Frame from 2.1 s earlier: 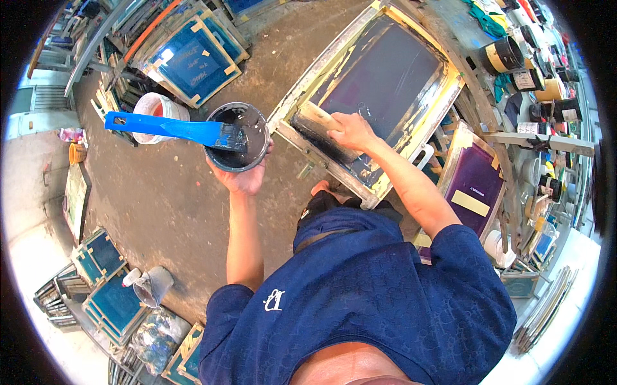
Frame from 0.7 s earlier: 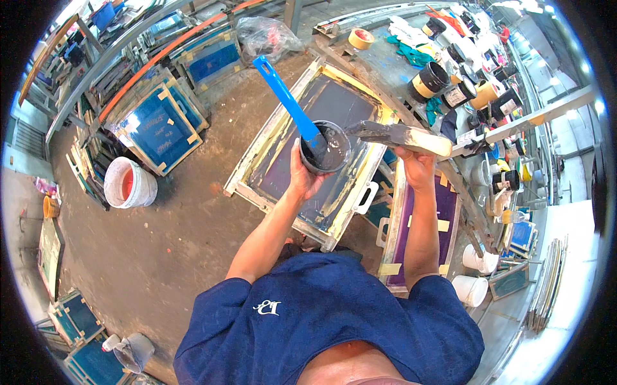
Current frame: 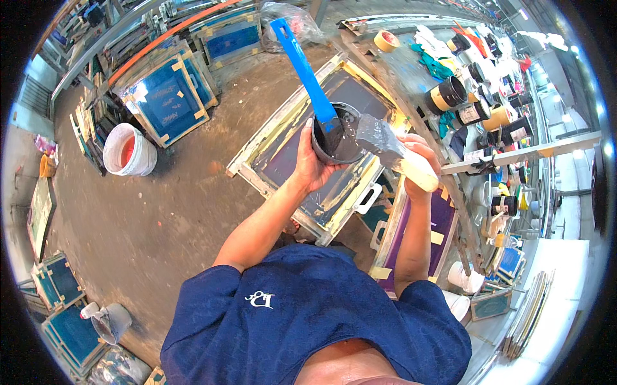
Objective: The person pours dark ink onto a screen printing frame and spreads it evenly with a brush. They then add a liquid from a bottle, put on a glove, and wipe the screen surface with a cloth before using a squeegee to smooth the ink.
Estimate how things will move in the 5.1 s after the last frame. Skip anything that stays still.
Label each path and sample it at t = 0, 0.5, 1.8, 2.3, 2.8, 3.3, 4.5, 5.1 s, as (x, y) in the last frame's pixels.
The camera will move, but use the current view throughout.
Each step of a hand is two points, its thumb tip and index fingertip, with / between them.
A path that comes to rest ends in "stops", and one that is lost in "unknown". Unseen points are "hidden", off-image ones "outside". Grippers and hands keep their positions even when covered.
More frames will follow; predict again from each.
black ink cup: (339, 134) (310, 139) (263, 138) (218, 172) (241, 164) (306, 139) (209, 160) (208, 169)
blue plastic spatula: (308, 81) (267, 76) (209, 83) (170, 142) (198, 125) (282, 94) (158, 126) (162, 141)
wooden-handled squeegee: (395, 152) (389, 128) (340, 127) (312, 162) (318, 173) (392, 128) (314, 146) (301, 200)
left hand: (303, 124)/(341, 124) (264, 125)/(302, 116) (217, 131)/(260, 116) (187, 182)/(223, 156) (206, 162)/(236, 147) (273, 132)/(304, 130) (177, 169)/(208, 140) (182, 193)/(216, 149)
right hand: (399, 158)/(407, 146) (394, 135)/(401, 124) (356, 139)/(354, 127) (318, 167)/(316, 159) (328, 179)/(329, 167) (391, 143)/(399, 128) (320, 149)/(316, 141) (304, 208)/(304, 199)

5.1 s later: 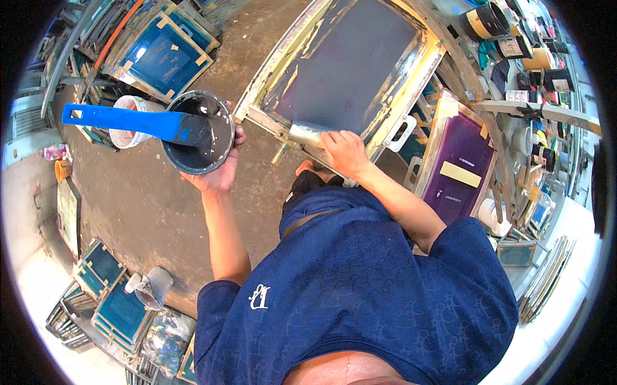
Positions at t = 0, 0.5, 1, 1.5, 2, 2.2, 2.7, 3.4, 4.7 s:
black ink cup: (199, 133) (195, 140) (199, 135) (224, 118) (341, 64) (366, 52) (367, 46) (334, 42) (153, 147)
blue plastic spatula: (137, 121) (136, 130) (139, 122) (167, 96) (302, 12) outside outside outside (89, 137)
wooden-handled squeegee: (323, 139) (332, 129) (331, 129) (336, 99) (443, 26) (469, 43) (477, 55) (470, 28) (302, 96)
left hand: (171, 173)/(207, 104) (165, 164)/(198, 111) (168, 161)/(203, 107) (190, 135)/(228, 100) (298, 56)/(342, 50) (317, 40)/(368, 37) (311, 33)/(374, 35) (271, 37)/(342, 29) (136, 151)/(153, 107)
right hand: (327, 148)/(326, 138) (334, 131)/(338, 123) (332, 131)/(335, 123) (344, 99)/(337, 90) (457, 51)/(459, 22) (469, 67)/(479, 41) (471, 73)/(485, 50) (459, 46)/(476, 26) (311, 98)/(302, 90)

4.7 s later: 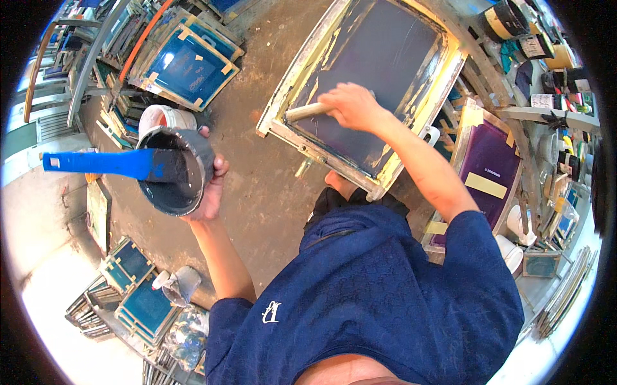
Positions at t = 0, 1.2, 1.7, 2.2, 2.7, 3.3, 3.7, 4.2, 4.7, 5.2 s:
black ink cup: (176, 170) (191, 184) (194, 181) (188, 181) (233, 141) (353, 64) (360, 37) (292, 15) (254, 25) (271, 31)
blue plastic spatula: (116, 164) (138, 178) (146, 176) (144, 177) (179, 120) (312, 7) outside outside outside outside
wooden-handled squeegee: (323, 110) (366, 134) (364, 131) (356, 149) (366, 119) (478, 48) (488, 77) (407, 44) (377, 30) (397, 7)
left hand: (160, 175)/(174, 133) (183, 195)/(191, 151) (186, 191)/(195, 148) (181, 190)/(190, 152) (208, 148)/(235, 117) (311, 54)/(359, 52) (311, 21)/(375, 31) outside (212, 7)/(277, 11) (231, 8)/(290, 15)
right hand: (332, 111)/(323, 103) (370, 143)/(365, 143) (368, 136)/(368, 122) (358, 152)/(360, 140) (371, 121)/(368, 110) (475, 68)/(480, 51) (468, 75)/(493, 57) (418, 60)/(423, 37) (405, 57)/(411, 33) (437, 64)/(401, 45)

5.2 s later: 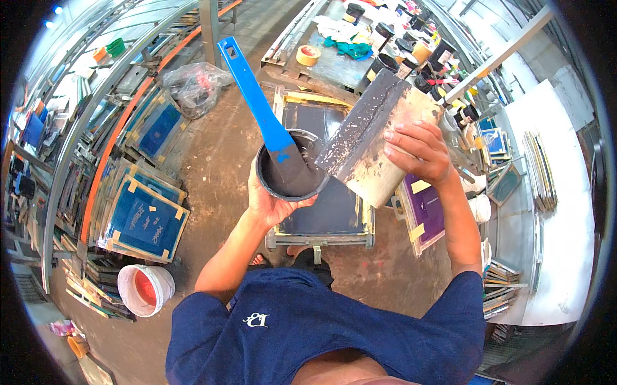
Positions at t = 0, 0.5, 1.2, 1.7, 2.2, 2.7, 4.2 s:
black ink cup: (293, 165) (251, 174) (225, 175) (231, 167) (229, 181) (233, 190) (241, 209)
blue plastic spatula: (262, 111) (209, 126) (186, 143) (192, 136) (186, 149) (192, 155) (205, 170)
wooden-handled squeegee: (379, 137) (343, 144) (317, 99) (318, 109) (320, 131) (322, 161) (327, 220)
left hand: (255, 152)/(299, 150) (217, 165)/(249, 155) (218, 167)/(228, 153) (219, 160)/(235, 146) (210, 169)/(231, 157) (216, 178)/(240, 162) (217, 202)/(251, 187)
right hand: (399, 152)/(391, 154) (350, 151)/(349, 142) (324, 101)/(320, 94) (322, 110)/(316, 100) (326, 132)/(320, 123) (327, 162)/(324, 155) (333, 225)/(325, 218)

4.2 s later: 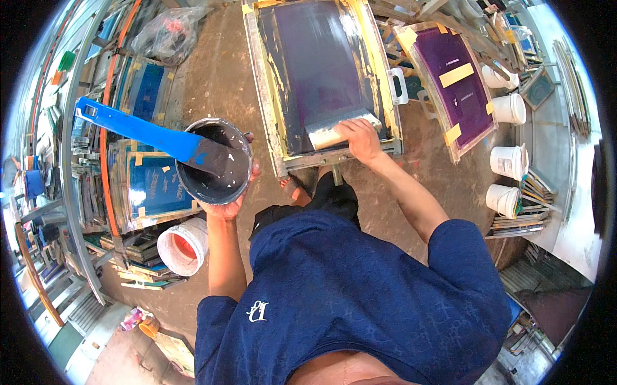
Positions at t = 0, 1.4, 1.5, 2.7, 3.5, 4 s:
black ink cup: (214, 161) (322, 55) (319, 56) (303, 70) (197, 128) (209, 139)
blue plastic spatula: (154, 137) outside outside (213, 13) (136, 113) (145, 124)
wooden-handled squeegee: (342, 131) (417, 76) (413, 73) (398, 53) (384, 66) (380, 108)
left hand: (183, 165)/(217, 130) (267, 51)/(325, 39) (264, 53)/(323, 40) (231, 73)/(303, 49) (165, 142)/(203, 105) (174, 148)/(207, 115)
right hand: (350, 135)/(339, 129) (420, 87)/(432, 66) (417, 86)/(430, 64) (406, 68)/(415, 53) (383, 71)/(386, 60) (385, 106)/(387, 97)

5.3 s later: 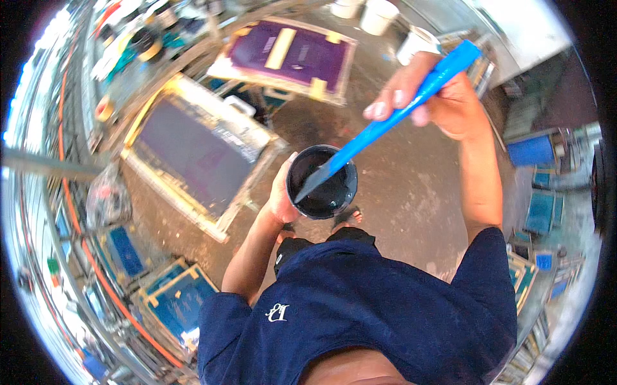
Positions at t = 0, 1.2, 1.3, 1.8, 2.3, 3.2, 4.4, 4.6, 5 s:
black ink cup: (322, 182) (404, 46) (386, 34) (338, 13) (346, 2) (384, 6) (384, 11) stops
blue plastic spatula: (386, 122) (443, 32) (417, 28) outside outside outside outside stops
left hand: (292, 154)/(324, 154) (388, 40)/(407, 39) (370, 27)/(387, 25) (328, 16)/(332, 7) (339, 6)/outside (380, 10)/(374, 2) (385, 17)/(374, 9) stops
right hand: (410, 122)/(399, 102) (448, 35)/(445, 27) (430, 24)/(425, 13) outside outside outside outside outside outside

